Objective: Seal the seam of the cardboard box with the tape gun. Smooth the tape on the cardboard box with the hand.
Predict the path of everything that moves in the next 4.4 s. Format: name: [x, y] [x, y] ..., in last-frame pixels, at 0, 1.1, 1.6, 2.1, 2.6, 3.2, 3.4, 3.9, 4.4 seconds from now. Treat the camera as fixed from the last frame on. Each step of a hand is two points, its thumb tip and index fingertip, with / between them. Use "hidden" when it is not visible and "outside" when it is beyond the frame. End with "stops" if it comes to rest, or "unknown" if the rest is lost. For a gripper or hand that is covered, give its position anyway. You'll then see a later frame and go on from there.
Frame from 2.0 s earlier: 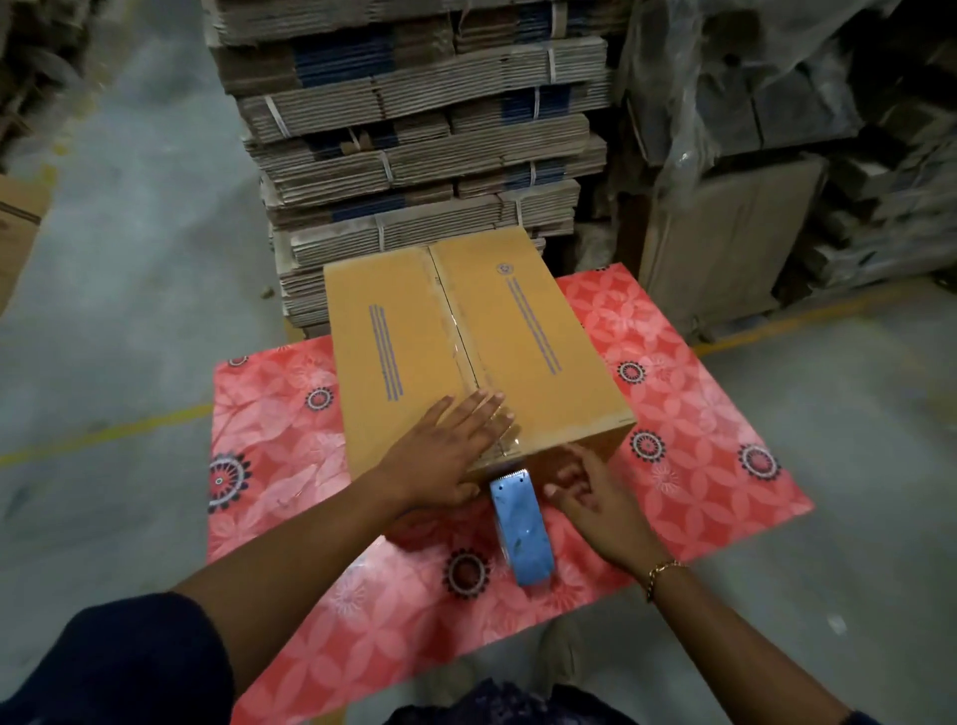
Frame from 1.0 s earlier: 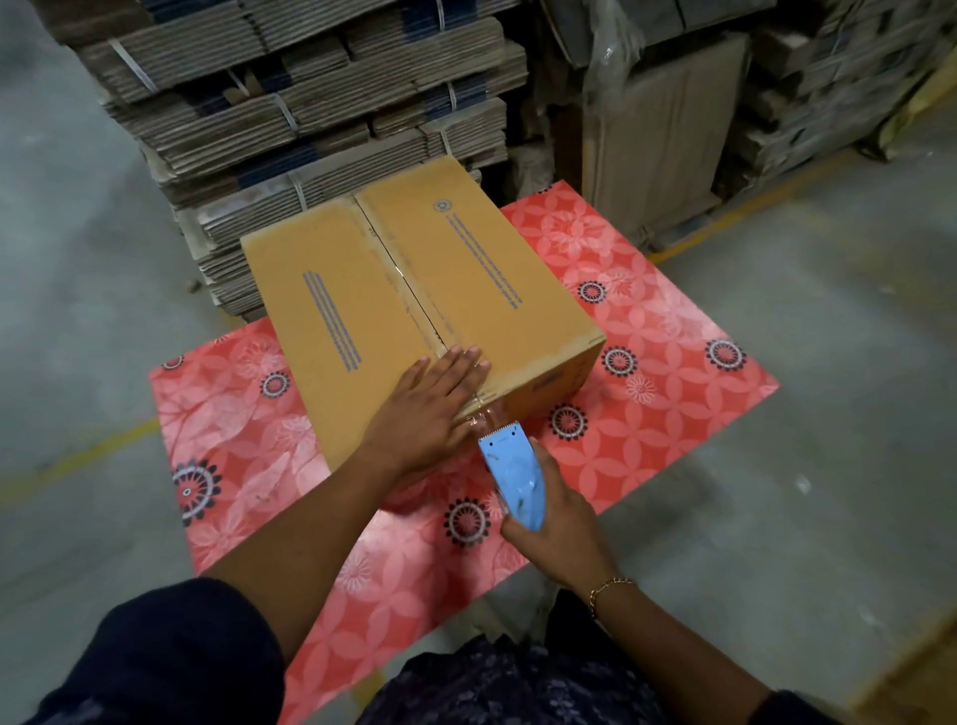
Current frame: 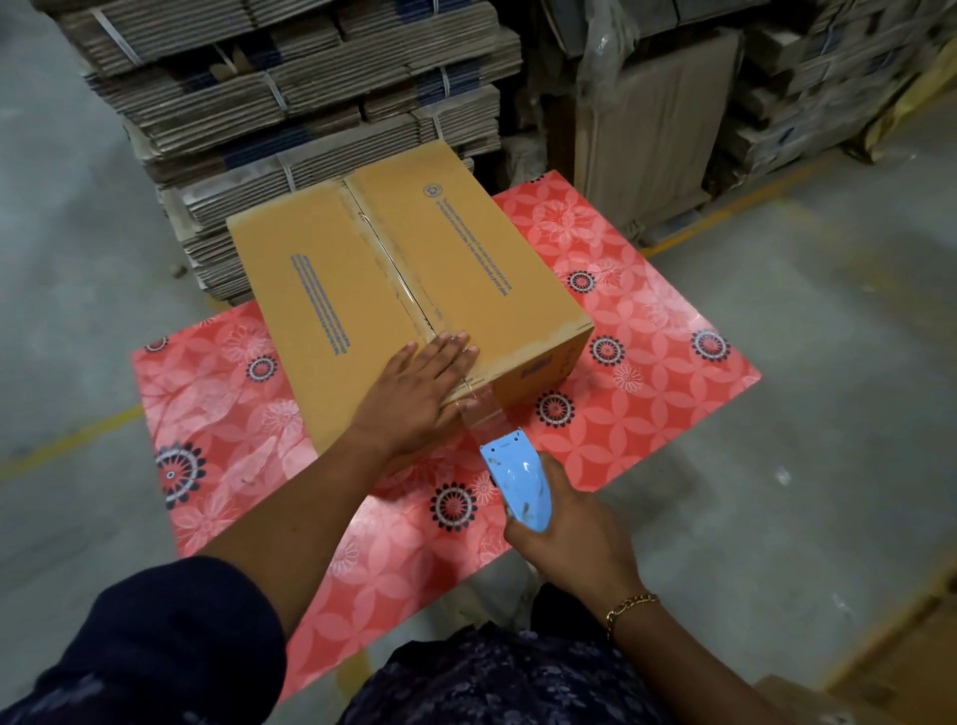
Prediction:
blue tape gun with clear tape roll: [519, 480] [501, 477] [517, 461] [527, 459] stops
left hand: [472, 395]/[472, 343] [463, 400]/[467, 349] [469, 398]/[469, 346] [471, 396]/[470, 345] [442, 421]/[424, 347] [471, 419]/[481, 424] [469, 415]/[478, 426] [467, 408]/[476, 417] [463, 408]/[470, 421]
right hand: [514, 520]/[530, 455] [504, 514]/[493, 441] [520, 463]/[528, 435] [491, 406]/[491, 412] [492, 409]/[492, 412] [494, 416]/[495, 407] [491, 411]/[492, 409] [485, 401]/[490, 405] [490, 403]/[512, 420]

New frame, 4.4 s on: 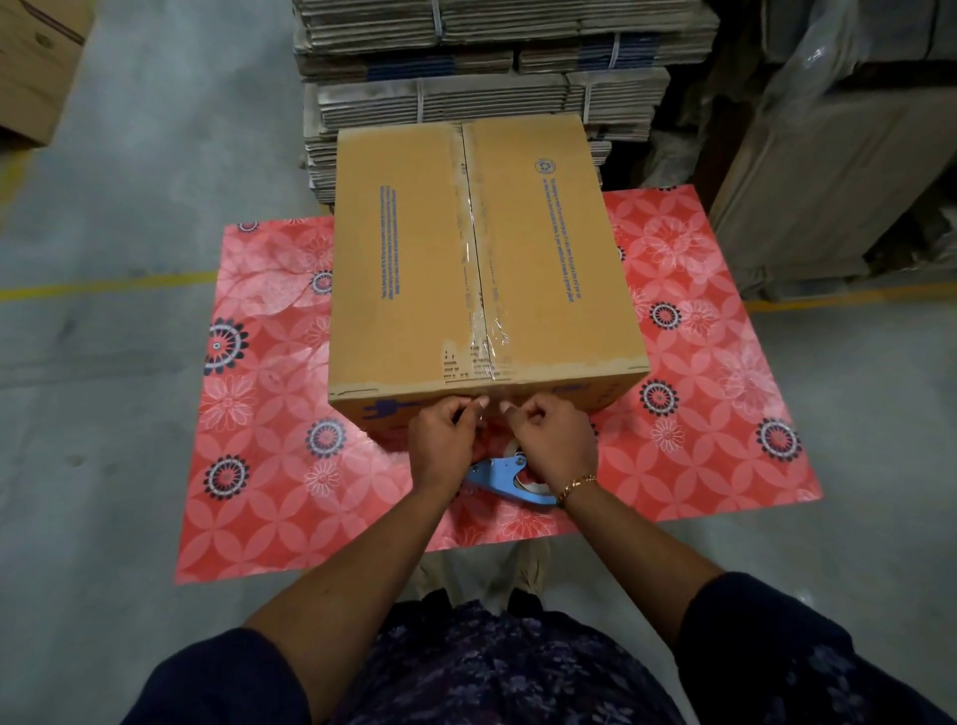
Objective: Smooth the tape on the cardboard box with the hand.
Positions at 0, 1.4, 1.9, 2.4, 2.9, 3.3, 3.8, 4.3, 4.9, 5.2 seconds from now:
left hand: [480, 397]/[483, 412] [489, 393]/[469, 339] [475, 393]/[465, 339] [481, 401]/[466, 340] [491, 410]/[466, 342] [486, 392]/[467, 341] [471, 413]/[465, 342] [454, 408]/[464, 343] [454, 415]/[465, 341] [465, 416]/[473, 334]
right hand: [506, 404]/[521, 429] [508, 391]/[507, 338] [520, 397]/[506, 339] [502, 386]/[506, 340] [501, 394]/[508, 340] [520, 398]/[507, 340] [511, 408]/[509, 345] [528, 396]/[513, 345] [514, 495]/[529, 451] [529, 498]/[527, 448]

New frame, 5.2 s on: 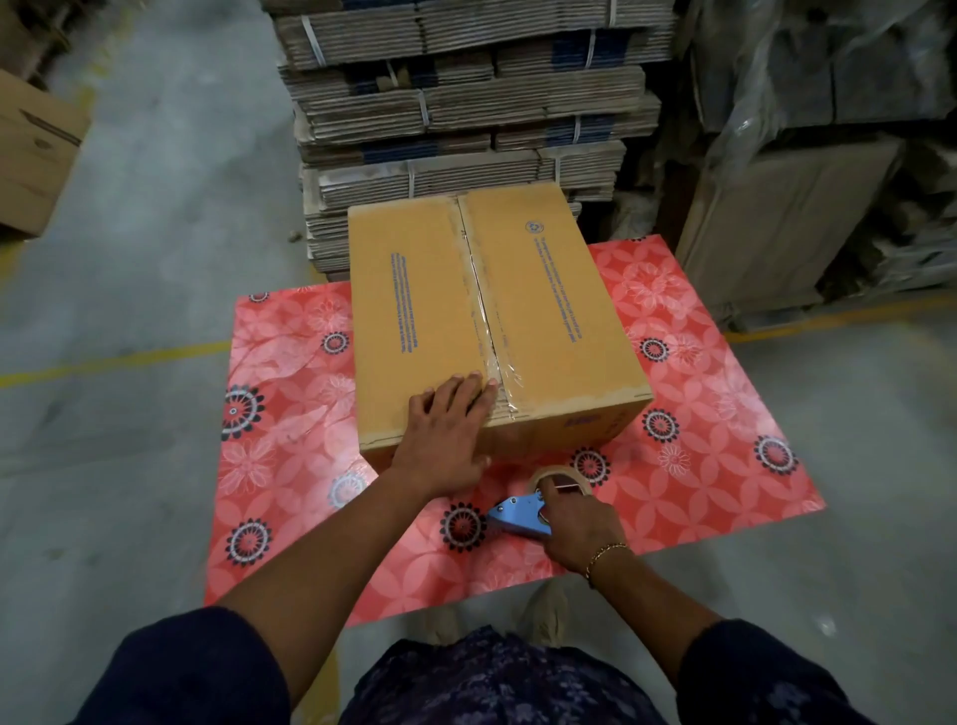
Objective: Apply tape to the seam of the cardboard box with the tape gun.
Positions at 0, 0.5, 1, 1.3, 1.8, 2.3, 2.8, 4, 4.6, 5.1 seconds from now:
blue tape gun with clear tape roll: [538, 508] [535, 476] [484, 378] [447, 349] [422, 316] [417, 309] [429, 311] [507, 351] [526, 361] [533, 361]
left hand: [489, 455]/[490, 378] [493, 404]/[486, 387] [487, 377]/[535, 386] [421, 333]/[483, 352] [371, 289]/[456, 299] [363, 278]/[460, 300] [371, 278]/[455, 300] [499, 356]/[513, 359] [504, 344]/[505, 335] [485, 437]/[499, 409]
right hand: [555, 533]/[547, 484] [539, 522]/[548, 449] [526, 404]/[505, 336] [548, 389]/[539, 355] [486, 406]/[455, 430] [466, 381]/[457, 410] [477, 385]/[467, 415] [542, 431]/[537, 456] [548, 435]/[536, 453] [536, 450]/[520, 469]

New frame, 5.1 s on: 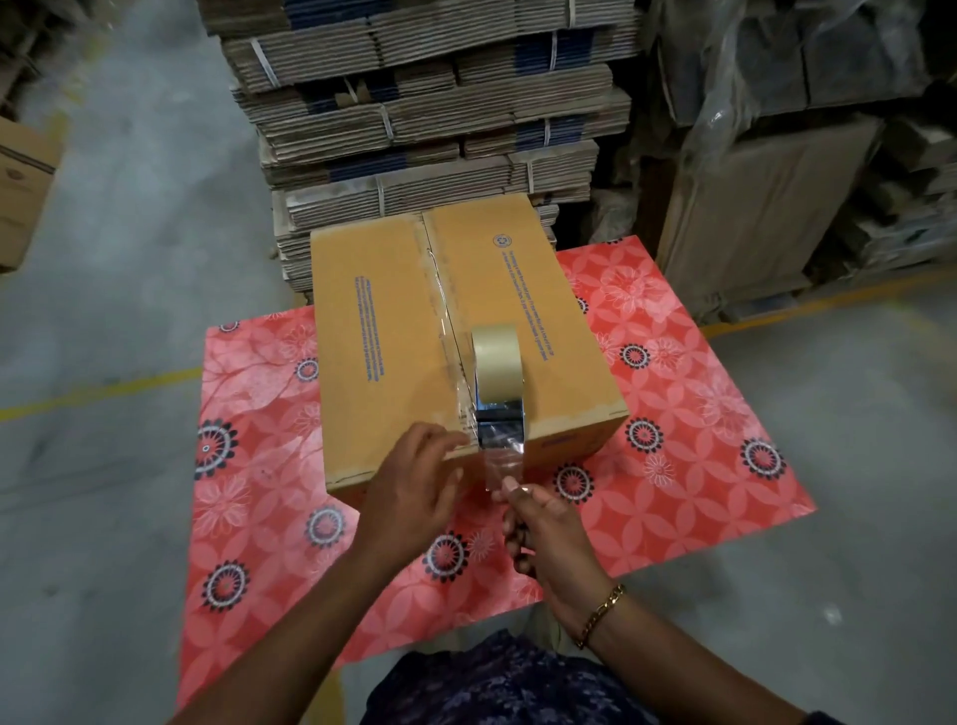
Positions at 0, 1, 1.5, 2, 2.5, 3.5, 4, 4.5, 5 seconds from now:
left hand: [453, 470]/[466, 440] [491, 478]/[485, 475] [490, 500]/[485, 455] [489, 474]/[486, 478] [490, 470]/[488, 474] [493, 468]/[457, 464] [488, 469]/[477, 456] [502, 466]/[500, 471] [496, 476]/[504, 480]
right hand: [504, 482]/[491, 502] [521, 491]/[527, 457] [523, 479]/[523, 477] [525, 480]/[527, 475] [525, 468]/[527, 475] [520, 461]/[528, 468] [504, 464]/[504, 481] [508, 462]/[502, 474] [527, 475]/[507, 480]

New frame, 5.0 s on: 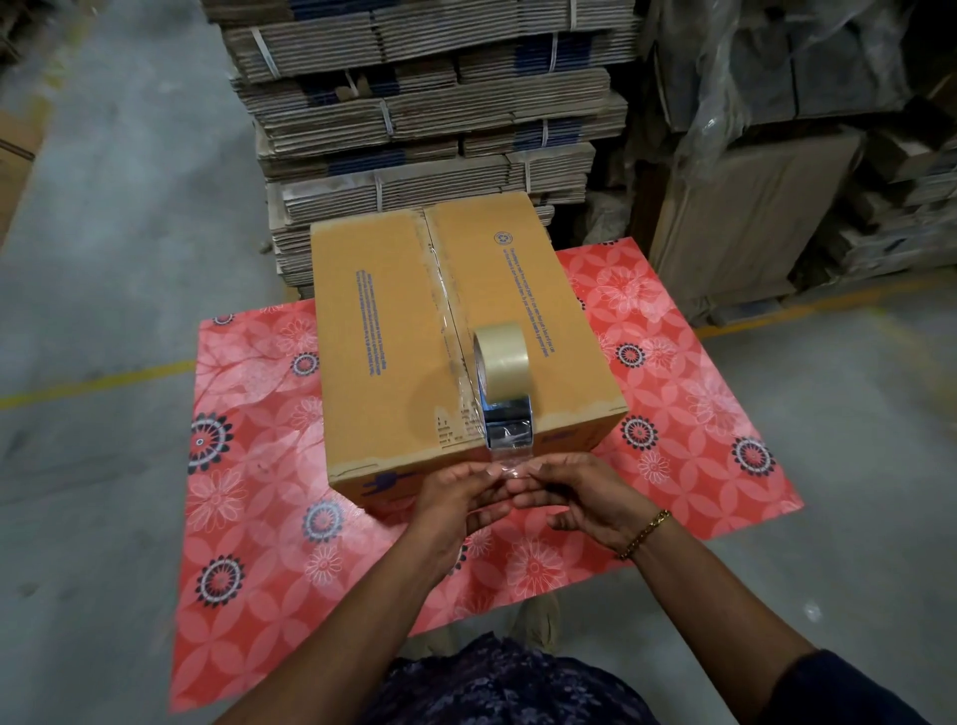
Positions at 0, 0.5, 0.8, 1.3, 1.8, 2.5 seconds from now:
blue tape gun with clear tape roll: [504, 386] [504, 386] [504, 386] [502, 389] [594, 375] [707, 382]
left hand: [499, 470]/[506, 474] [491, 487]/[498, 502] [463, 394]/[476, 391] [480, 369]/[502, 382] [571, 370]/[604, 371] [689, 356]/[707, 373]
right hand: [529, 469]/[510, 474] [552, 468]/[540, 469] [566, 374]/[556, 373] [536, 366]/[508, 366] [627, 363]/[596, 368] [721, 368]/[701, 376]

